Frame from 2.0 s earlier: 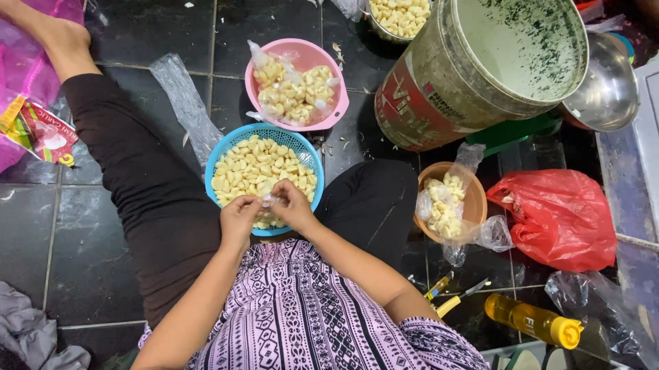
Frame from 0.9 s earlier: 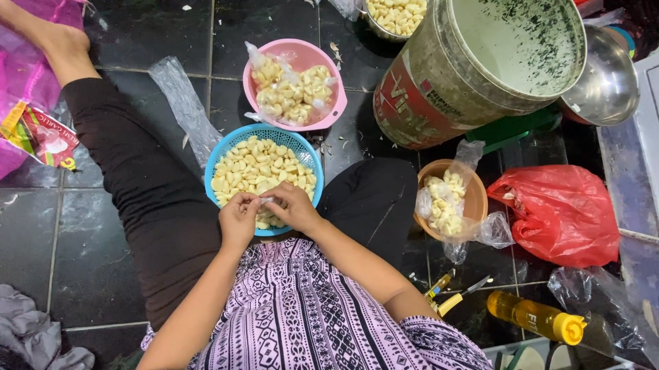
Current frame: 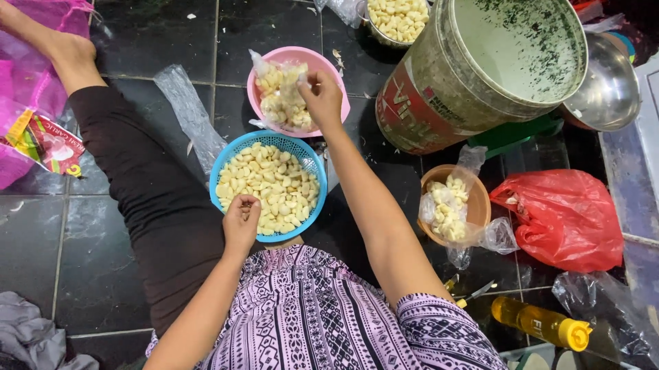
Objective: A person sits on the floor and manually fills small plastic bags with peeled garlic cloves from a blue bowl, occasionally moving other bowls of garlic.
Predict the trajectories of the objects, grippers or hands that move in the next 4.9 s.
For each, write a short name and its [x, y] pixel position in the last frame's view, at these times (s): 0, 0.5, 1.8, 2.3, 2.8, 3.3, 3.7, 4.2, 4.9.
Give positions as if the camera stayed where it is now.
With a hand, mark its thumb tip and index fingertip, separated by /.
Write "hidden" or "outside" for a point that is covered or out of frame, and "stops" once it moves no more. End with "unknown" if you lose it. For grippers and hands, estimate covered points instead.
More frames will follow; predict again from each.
small clear bag of garlic: [457, 187] [457, 187] [304, 234] [284, 232] [285, 217] [262, 194] [277, 219] [278, 212] [271, 218]
left hand: [256, 203]/[257, 202] [256, 203]/[257, 203] [310, 247]/[307, 230] [294, 241]/[288, 225] [262, 214]/[286, 228] [276, 220]/[270, 230] [266, 217]/[263, 219] [268, 222]/[272, 222] [259, 213]/[265, 203]
right hand: [299, 85]/[303, 78] [464, 148]/[484, 146] [347, 189]/[343, 188] [298, 255]/[281, 215] [268, 244]/[272, 235] [287, 219]/[290, 216] [273, 211]/[273, 211] [278, 196]/[273, 197] [265, 211]/[264, 200]

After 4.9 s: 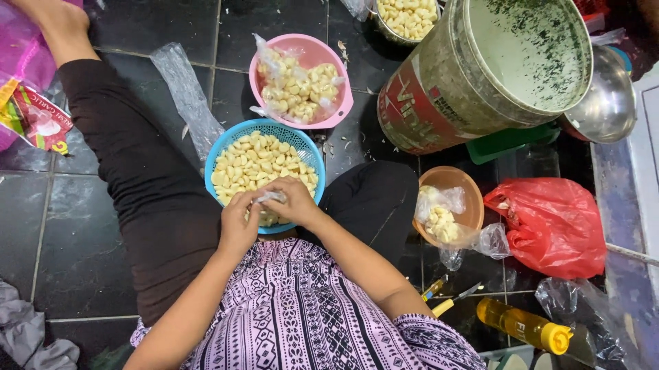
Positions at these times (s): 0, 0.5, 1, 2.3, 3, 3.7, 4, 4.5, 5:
small clear bag of garlic: hidden hidden hidden hidden [482, 199] [288, 194] [294, 215] [291, 212] [285, 251]
small clear bag of garlic: hidden hidden hidden hidden [465, 208] [272, 203] [266, 194] stops
left hand: [256, 205]/[263, 195] [254, 195]/[251, 193] [256, 196]/[258, 197] [248, 194]/[248, 191] [272, 202]/[273, 199] [288, 209]/[273, 191] [307, 224]/[297, 223] [287, 215]/[277, 225] [286, 252]/[276, 255]
right hand: [262, 203]/[261, 191] [263, 199]/[257, 198] [266, 189]/[267, 178] [402, 155]/[415, 143] [491, 204]/[494, 207] [295, 190]/[298, 183] [311, 217]/[306, 200] [384, 196]/[408, 147] [276, 286]/[271, 225]

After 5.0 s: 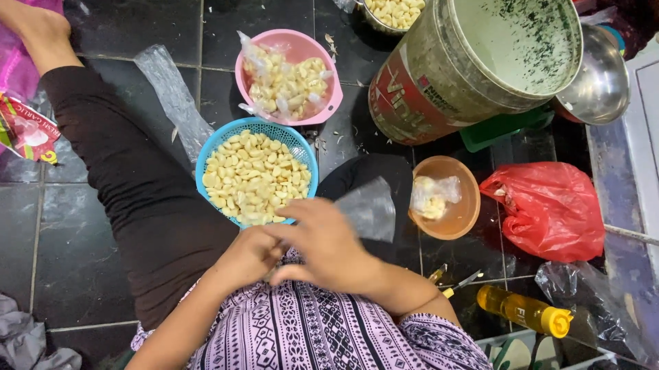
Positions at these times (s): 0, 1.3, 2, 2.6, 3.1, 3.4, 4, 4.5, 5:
small clear bag of garlic: [278, 252] [272, 213] [273, 218] [272, 221] [266, 214] [269, 211] [268, 210] [265, 219] [305, 61]
left hand: [281, 251]/[272, 255] [274, 223]/[269, 221] [265, 230]/[273, 224] [263, 218]/[267, 214] [254, 212]/[264, 205] [254, 203]/[259, 197] [263, 204]/[258, 198] [256, 201]/[255, 200] [259, 233]/[271, 224]
right hand: [269, 288]/[261, 227] [275, 213]/[279, 217] [280, 214]/[277, 215] [265, 205]/[261, 192] [261, 208]/[259, 201] [266, 202]/[262, 201] [264, 200]/[259, 194] [259, 208]/[267, 208] [303, 80]/[307, 59]

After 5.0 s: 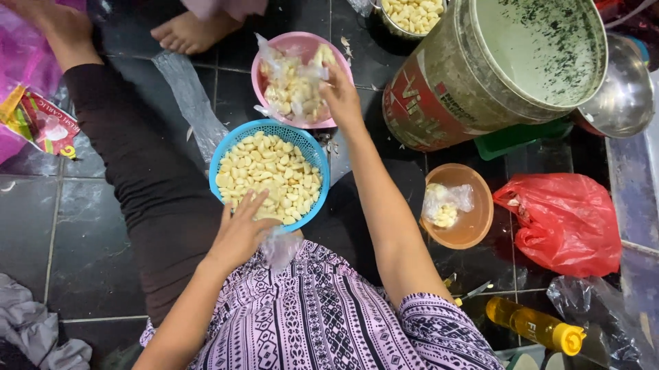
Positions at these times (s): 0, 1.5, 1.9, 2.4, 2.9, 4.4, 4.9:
small clear bag of garlic: [272, 203] [298, 220] [288, 237] [274, 210] [258, 192] [285, 214] [283, 215]
left hand: [269, 234]/[281, 225] [299, 239]/[290, 246] [293, 231]/[292, 243] [280, 219]/[264, 207] [266, 204]/[270, 222] [275, 214]/[276, 214] [272, 213]/[276, 212]
right hand: [319, 82]/[323, 62] [308, 186]/[319, 183] [380, 143]/[373, 147] [289, 218]/[292, 215] [294, 222]/[294, 220] [276, 207]/[274, 198] [276, 204]/[273, 200]

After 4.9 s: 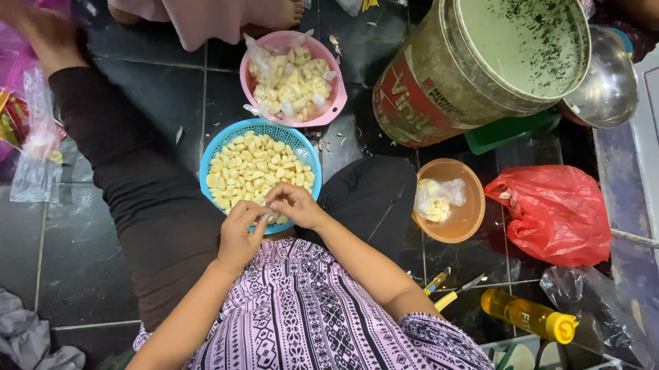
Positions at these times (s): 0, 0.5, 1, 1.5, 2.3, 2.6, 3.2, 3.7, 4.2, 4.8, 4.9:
small clear bag of garlic: [275, 215] [270, 217] [273, 209] [273, 212] [271, 213] [263, 215] [303, 98] hidden hidden hidden hidden
small clear bag of garlic: [436, 209] [436, 209] [436, 209] [436, 209] [436, 209] [436, 209] [436, 209] [436, 201] [434, 208] [289, 221] [286, 221]
left hand: [265, 213]/[269, 213] [260, 209]/[263, 205] [259, 201]/[261, 191] [266, 205]/[268, 194] [264, 201]/[263, 200] [260, 200]/[258, 197] [255, 194]/[258, 195] [260, 198]/[262, 196] [262, 200]/[264, 199] [285, 228]/[291, 214] [288, 233]/[287, 225]
right hand: [268, 204]/[265, 201] [262, 215]/[261, 202] [270, 199]/[272, 184] [269, 200]/[275, 194] [271, 194]/[262, 192] [264, 209]/[263, 203] [311, 93]/[305, 75] [424, 166]/[451, 163] [444, 208]/[439, 207] [321, 216]/[303, 210] [339, 190]/[317, 185]

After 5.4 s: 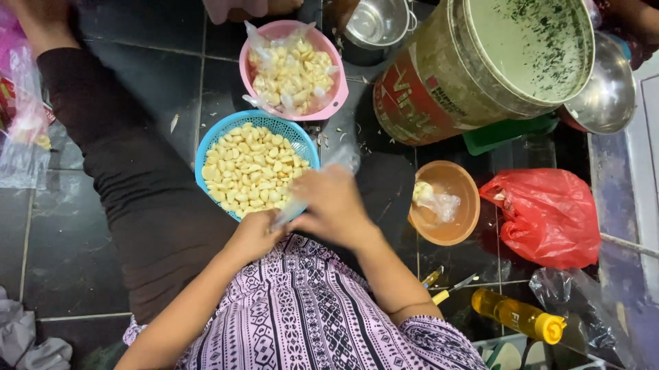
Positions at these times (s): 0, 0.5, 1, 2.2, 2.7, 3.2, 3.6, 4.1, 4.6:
small clear bag of garlic: [280, 220] [289, 193] [257, 172] [278, 206] [300, 213] [285, 214] [275, 214] [273, 209] [274, 205]
left hand: [284, 238]/[280, 229] [263, 197]/[276, 211] [263, 186]/[269, 198] [266, 190]/[263, 193] [273, 214]/[282, 211] [269, 214]/[275, 206] [261, 201]/[265, 194] [262, 197]/[263, 190] [257, 193]/[253, 179]
right hand: [282, 234]/[289, 193] [279, 200]/[284, 202] [287, 197]/[290, 197] [270, 181]/[269, 183] [282, 199]/[281, 199] [263, 195]/[267, 188] [267, 188]/[263, 190] [262, 197]/[263, 187] [263, 189]/[261, 185]

